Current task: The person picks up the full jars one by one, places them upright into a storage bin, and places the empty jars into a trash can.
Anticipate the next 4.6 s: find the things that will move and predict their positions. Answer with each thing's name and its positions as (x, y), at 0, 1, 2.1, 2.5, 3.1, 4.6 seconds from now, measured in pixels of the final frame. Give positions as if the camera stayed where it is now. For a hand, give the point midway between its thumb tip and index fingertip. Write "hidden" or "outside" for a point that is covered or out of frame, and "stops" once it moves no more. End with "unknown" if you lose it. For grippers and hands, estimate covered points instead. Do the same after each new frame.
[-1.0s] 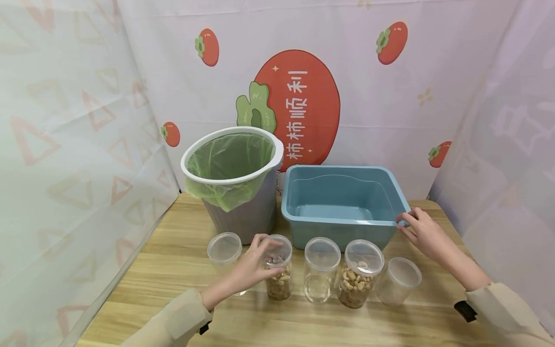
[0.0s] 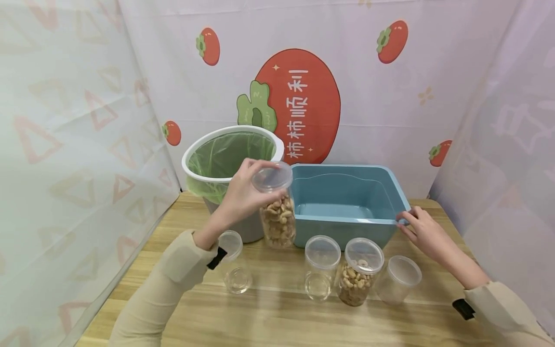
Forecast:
narrow clear jar of nuts: (277, 206) (319, 179) (315, 199) stops
left hand: (282, 181) (328, 156) (322, 190) (321, 193) (326, 191) (374, 260)

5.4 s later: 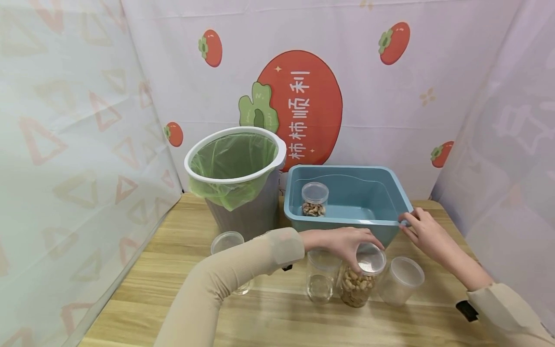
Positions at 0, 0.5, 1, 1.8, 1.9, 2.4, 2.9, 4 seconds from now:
wide clear jar of nuts: (360, 276) (363, 268) (366, 246) (365, 203) (364, 197) (357, 178) (350, 191) (348, 208)
left hand: (374, 264) (377, 249) (379, 226) (378, 173) (376, 166) (369, 149) (360, 167) (357, 201)

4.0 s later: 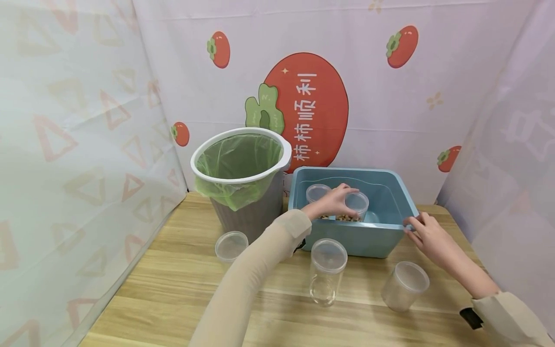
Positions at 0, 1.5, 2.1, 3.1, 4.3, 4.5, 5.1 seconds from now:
empty frosted plastic jar: (405, 286) (405, 286) (405, 286) (404, 285) (397, 249) (392, 238) (360, 199)
left hand: (361, 204) (345, 205) (282, 187) (218, 180) stops
right hand: (406, 231) (412, 237) (408, 258) (403, 279) (404, 240) (402, 230) (370, 188)

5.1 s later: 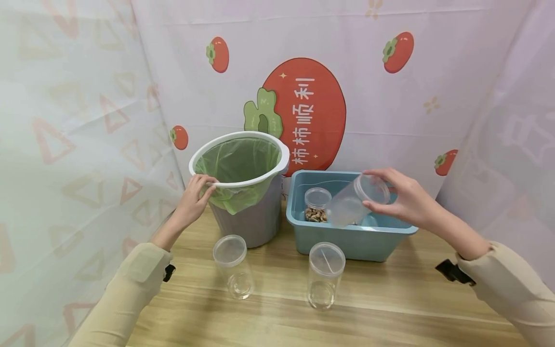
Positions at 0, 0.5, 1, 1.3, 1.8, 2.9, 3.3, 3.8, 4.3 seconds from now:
empty frosted plastic jar: (357, 201) (322, 167) (295, 146) (282, 144) (255, 165) hidden hidden hidden hidden
right hand: (367, 191) (333, 154) (305, 131) (289, 129) (275, 139) (292, 193) (296, 215) (307, 238) (317, 254)

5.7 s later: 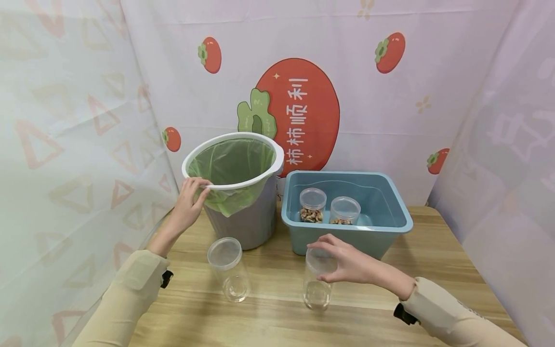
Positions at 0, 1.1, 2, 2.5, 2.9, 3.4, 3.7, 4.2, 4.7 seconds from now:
empty clear lidded jar: (320, 277) (310, 236) (303, 192) (301, 167) (292, 148) (276, 145) (271, 147) (263, 154) hidden
right hand: (314, 264) (319, 219) (332, 173) (336, 146) (323, 126) (301, 123) (289, 125) (275, 133) (272, 155)

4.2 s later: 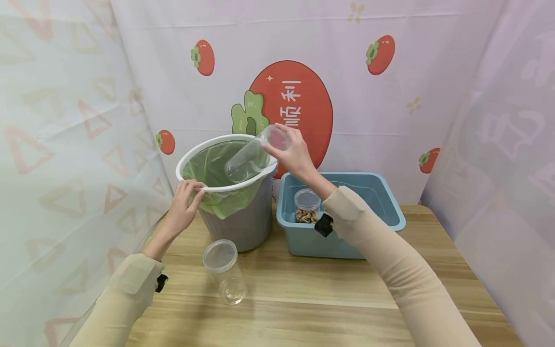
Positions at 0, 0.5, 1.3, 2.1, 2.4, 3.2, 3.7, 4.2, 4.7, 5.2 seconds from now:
empty clear lidded jar: (225, 272) (225, 272) (225, 272) (225, 272) (225, 272) (226, 272) (226, 272) (227, 272) (241, 263) (252, 255)
right hand: (269, 134) (266, 156) (256, 189) (238, 227) (232, 240) (221, 258) (215, 263) (217, 262) (232, 248) (246, 234)

